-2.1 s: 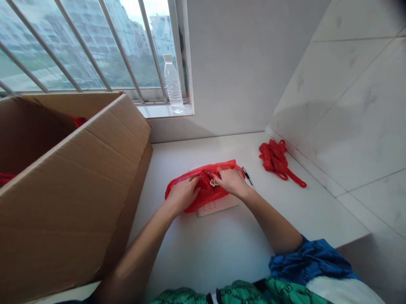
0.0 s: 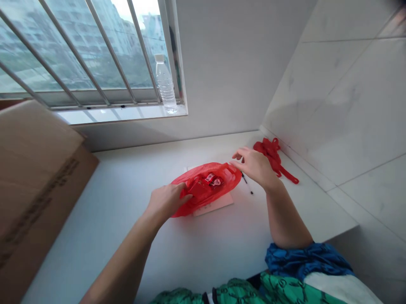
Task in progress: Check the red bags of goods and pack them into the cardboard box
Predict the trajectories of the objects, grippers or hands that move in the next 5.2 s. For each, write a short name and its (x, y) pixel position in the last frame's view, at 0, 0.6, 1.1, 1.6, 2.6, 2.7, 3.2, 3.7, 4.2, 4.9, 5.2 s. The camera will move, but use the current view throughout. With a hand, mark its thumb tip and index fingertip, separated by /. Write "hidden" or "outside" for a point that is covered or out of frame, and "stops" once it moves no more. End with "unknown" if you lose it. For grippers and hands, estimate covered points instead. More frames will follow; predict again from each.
red plastic bag of goods: (204, 187) (200, 185) (208, 184) (206, 221) (166, 204) (167, 205) (164, 205) (165, 203) (166, 203) (163, 199) (165, 198)
black pen: (247, 183) (247, 183) (253, 173) (250, 168) (239, 176) (245, 179) (199, 158) (204, 151) (207, 152) (251, 158) (258, 170)
left hand: (191, 194)/(185, 195) (175, 188)/(175, 183) (209, 194)/(211, 170) (191, 207)/(197, 204) (169, 211)/(172, 207) (170, 212)/(173, 207) (171, 212)/(174, 207) (172, 207)/(174, 205) (172, 207)/(175, 204) (171, 206)/(173, 201) (174, 205)/(176, 199)
right hand: (232, 162)/(234, 161) (247, 177)/(252, 179) (245, 176)/(242, 168) (244, 169)/(244, 169) (237, 176)/(243, 170) (243, 177)/(251, 170) (214, 161)/(213, 156) (211, 161)/(211, 165) (211, 162)/(211, 165) (255, 158)/(251, 148) (257, 168)/(250, 163)

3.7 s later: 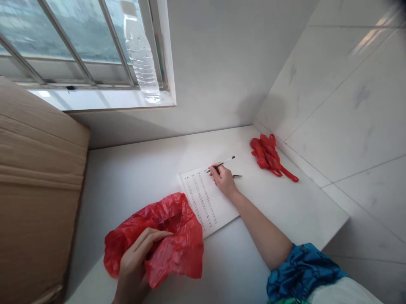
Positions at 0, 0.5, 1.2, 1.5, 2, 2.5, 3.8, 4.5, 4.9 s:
red plastic bag of goods: (157, 239) (158, 238) (154, 233) (158, 231) (160, 229) (158, 230) (156, 245) (211, 202) (228, 205)
black pen: (220, 165) (221, 165) (277, 170) (272, 179) (254, 178) (250, 178) (250, 185) (256, 190) (256, 190)
left hand: (171, 248)/(172, 240) (170, 247)/(173, 239) (169, 244)/(169, 233) (172, 240)/(173, 229) (178, 238)/(175, 228) (173, 239)/(175, 230) (145, 229)/(146, 206) (203, 182)/(215, 170) (193, 175)/(185, 143)
right hand: (211, 167)/(210, 171) (211, 167)/(210, 171) (268, 163)/(261, 150) (265, 172)/(257, 166) (257, 180)/(247, 176) (252, 181)/(242, 174) (238, 183)/(235, 178) (225, 183)/(220, 178) (273, 148)/(266, 151)

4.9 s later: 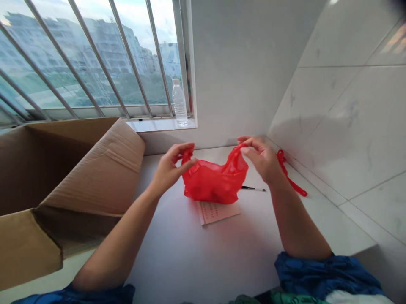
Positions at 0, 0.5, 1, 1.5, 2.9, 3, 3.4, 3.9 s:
red plastic bag of goods: (214, 180) (208, 176) (214, 187) (211, 194) (213, 201) (213, 204) (209, 210) (209, 210)
left hand: (196, 161)/(194, 146) (175, 144)/(170, 132) (212, 165)/(200, 145) (205, 160)/(214, 163) (207, 188)/(210, 184) (215, 194)/(217, 188) (212, 203)/(215, 194) (210, 202)/(215, 194)
right hand: (241, 149)/(240, 151) (244, 135)/(241, 127) (212, 148)/(203, 151) (219, 169)/(212, 171) (216, 209)/(218, 177) (209, 202)/(210, 177) (211, 207)/(210, 188) (211, 207)/(210, 189)

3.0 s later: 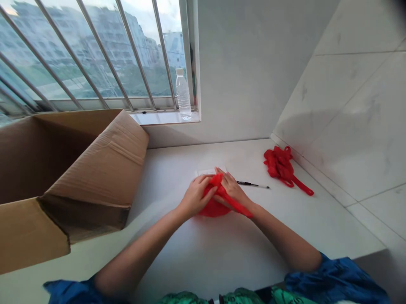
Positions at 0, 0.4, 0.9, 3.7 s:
crumpled red plastic bag bundle: (280, 165) (280, 165) (280, 165) (282, 157)
left hand: (216, 189)/(219, 183) (213, 198)/(216, 189) (212, 197)/(217, 190) (178, 209)/(186, 205)
right hand: (211, 197)/(212, 172) (212, 202)/(212, 183) (212, 202)/(212, 184) (289, 149)/(286, 151)

